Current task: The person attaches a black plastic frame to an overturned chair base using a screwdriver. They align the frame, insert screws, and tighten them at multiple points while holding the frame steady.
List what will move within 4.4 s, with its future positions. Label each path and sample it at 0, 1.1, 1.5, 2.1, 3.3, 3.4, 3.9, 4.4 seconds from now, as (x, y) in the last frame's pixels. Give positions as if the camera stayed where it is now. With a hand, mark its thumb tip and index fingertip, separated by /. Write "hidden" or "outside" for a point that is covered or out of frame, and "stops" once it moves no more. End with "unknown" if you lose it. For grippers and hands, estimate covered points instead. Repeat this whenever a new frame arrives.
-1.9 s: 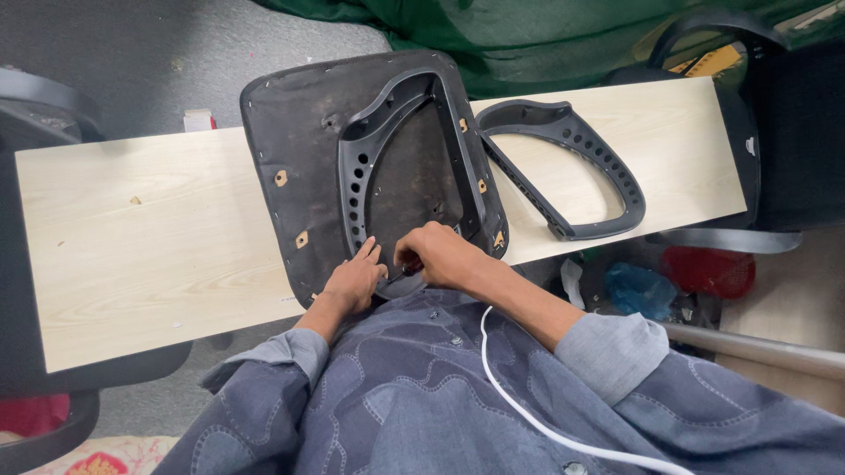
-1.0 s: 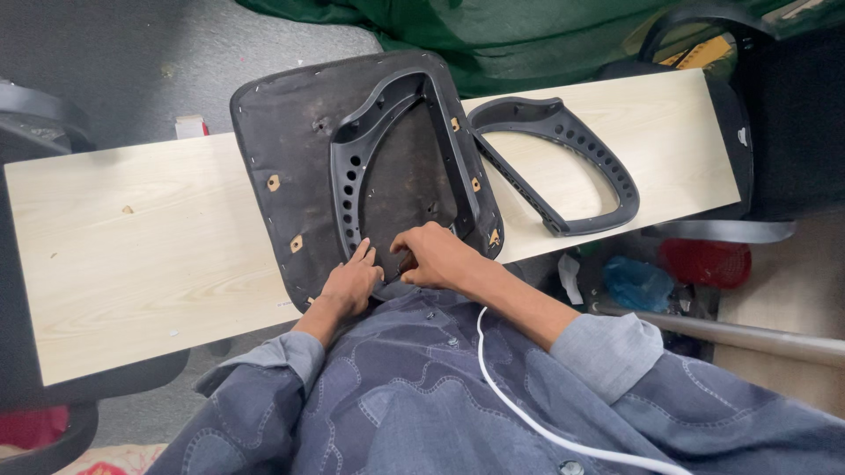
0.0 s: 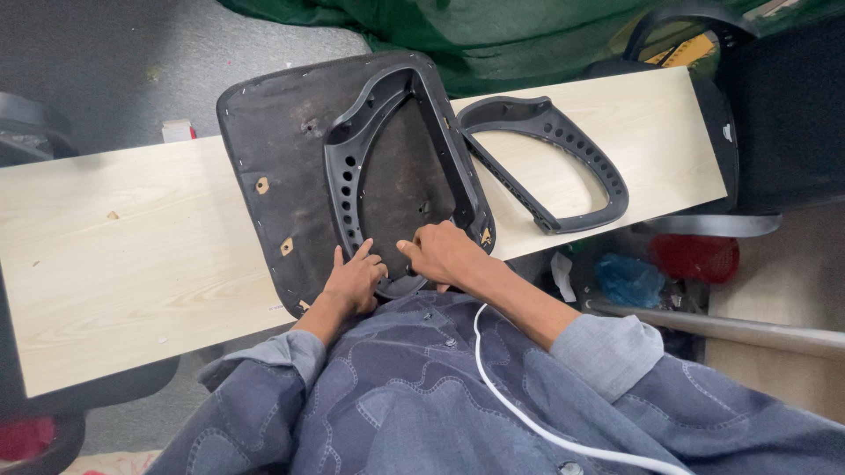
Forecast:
black plastic armrest frame: (346, 174) (343, 175) (318, 178) stops
red and black screwdriver: (411, 265) (417, 256) (413, 248) (410, 243) (408, 254) stops
left hand: (369, 300)/(383, 277) (386, 305)/(379, 272) stops
right hand: (405, 246)/(423, 253) (418, 256)/(416, 232) (410, 256)/(407, 235) (415, 245)/(402, 210) (407, 251)/(409, 233) (408, 256)/(405, 235) (406, 263)/(397, 236) (412, 256)/(398, 233)

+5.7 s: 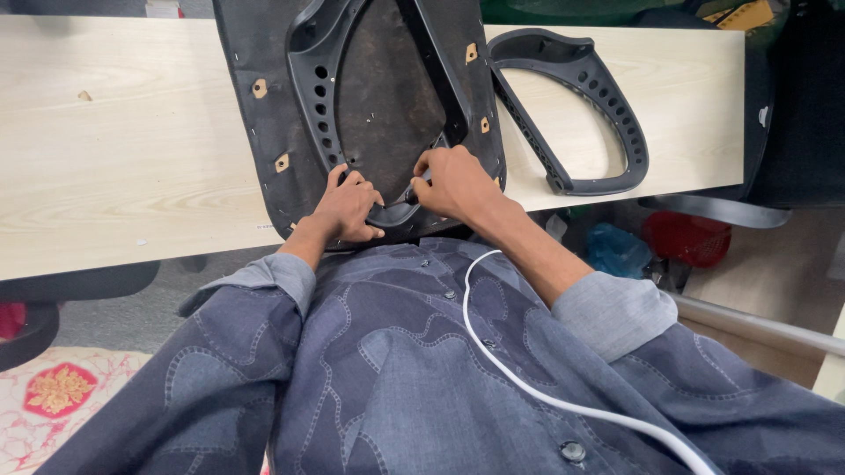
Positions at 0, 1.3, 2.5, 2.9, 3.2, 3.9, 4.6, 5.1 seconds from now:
right hand: (417, 182)/(423, 173) (409, 185)/(426, 168) (426, 193)/(414, 168) (421, 188)/(429, 179) (424, 198)/(414, 167) (421, 196)/(419, 165) (418, 201)/(420, 168) (432, 199)/(422, 174)

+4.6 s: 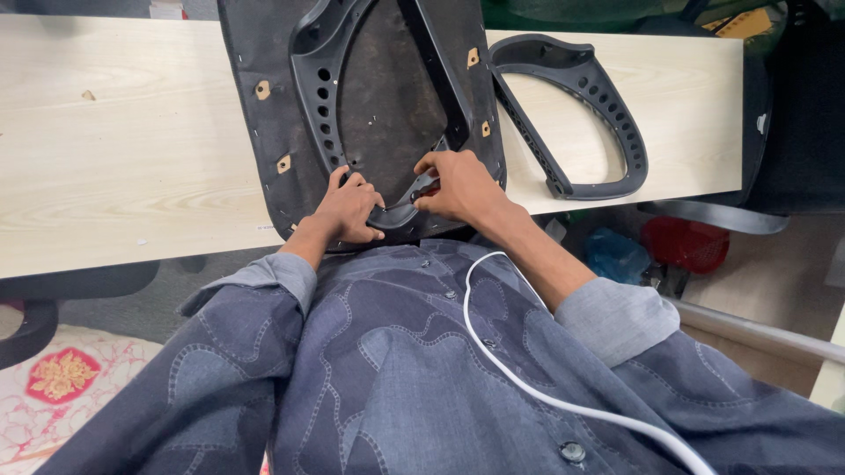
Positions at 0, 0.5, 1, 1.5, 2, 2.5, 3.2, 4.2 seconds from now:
red and black screwdriver: (421, 193) (426, 196) (433, 195) (436, 195) (442, 198) (463, 182) (466, 194) (443, 205)
left hand: (377, 238)/(378, 208) (377, 240)/(379, 208) (385, 218)/(382, 207) (388, 212)/(386, 206) (386, 201)/(388, 193) (375, 170)/(376, 165) (372, 128)/(365, 125) (336, 175)/(309, 154)
right hand: (419, 204)/(421, 171) (433, 202)/(424, 177) (441, 200)/(433, 181) (444, 203)/(439, 181) (452, 209)/(450, 186) (482, 179)/(484, 177) (483, 193)/(483, 187) (459, 210)/(448, 216)

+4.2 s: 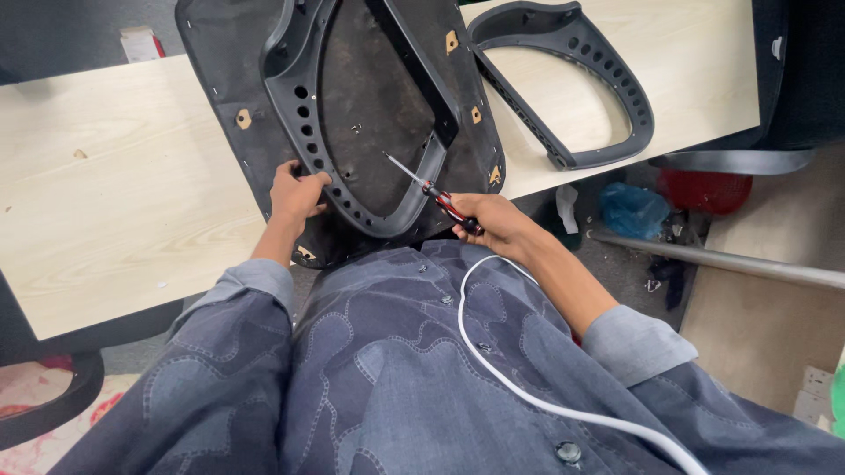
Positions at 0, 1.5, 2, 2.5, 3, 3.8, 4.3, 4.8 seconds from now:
black plastic armrest frame: (301, 111) (303, 133) (336, 178) (347, 177) (364, 190) (385, 195) stops
red and black screwdriver: (437, 197) (441, 187) (441, 190) (437, 191) (431, 170) (407, 172) (398, 177) (383, 189)
left hand: (328, 181)/(300, 163) (337, 158)/(269, 151) (378, 171)/(349, 212) (322, 171)/(285, 184) (322, 198)/(313, 205) (350, 194)/(351, 210) (362, 219)/(339, 170) (362, 217)/(341, 172)
right hand: (454, 199)/(443, 207) (460, 196)/(448, 197) (461, 198)/(448, 199) (455, 193)/(443, 200) (444, 178)/(450, 161) (399, 181)/(405, 157) (392, 187)/(395, 165) (388, 201)/(374, 188)

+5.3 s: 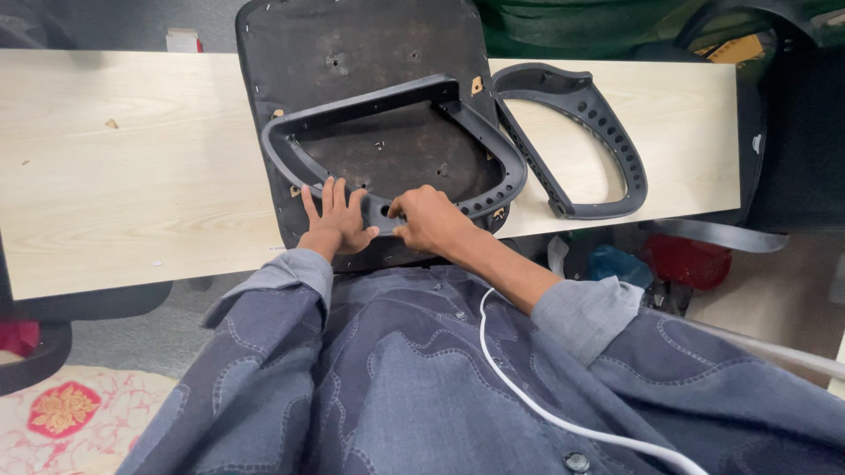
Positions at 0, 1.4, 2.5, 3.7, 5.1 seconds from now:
black plastic armrest frame: (397, 214) (395, 211) (385, 217) (357, 204) (355, 207)
red and black screwdriver: (399, 208) (398, 200) (357, 196) (327, 193) (321, 198)
left hand: (375, 232)/(359, 190) (367, 226)/(343, 182) (354, 209)/(356, 158) (317, 218)/(332, 189) (325, 204)/(313, 203)
right hand: (397, 233)/(392, 212) (386, 208)/(407, 204) (362, 208)/(356, 179) (387, 224)/(378, 190) (369, 235)/(363, 194)

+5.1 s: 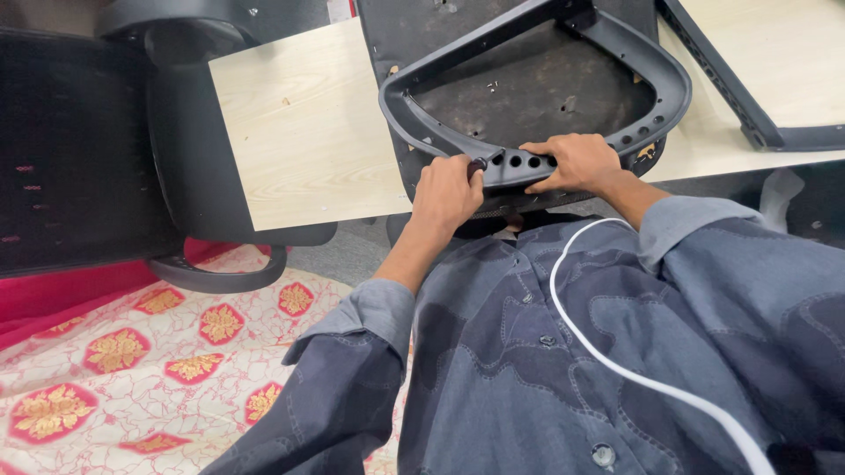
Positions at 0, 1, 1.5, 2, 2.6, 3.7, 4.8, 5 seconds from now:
left hand: (478, 172)/(467, 172) (478, 182)/(475, 170) (476, 163)/(471, 196) (474, 191)/(471, 159) (484, 153)/(479, 171) (483, 156)/(472, 170) (479, 178)/(471, 162) (477, 181)/(469, 165)

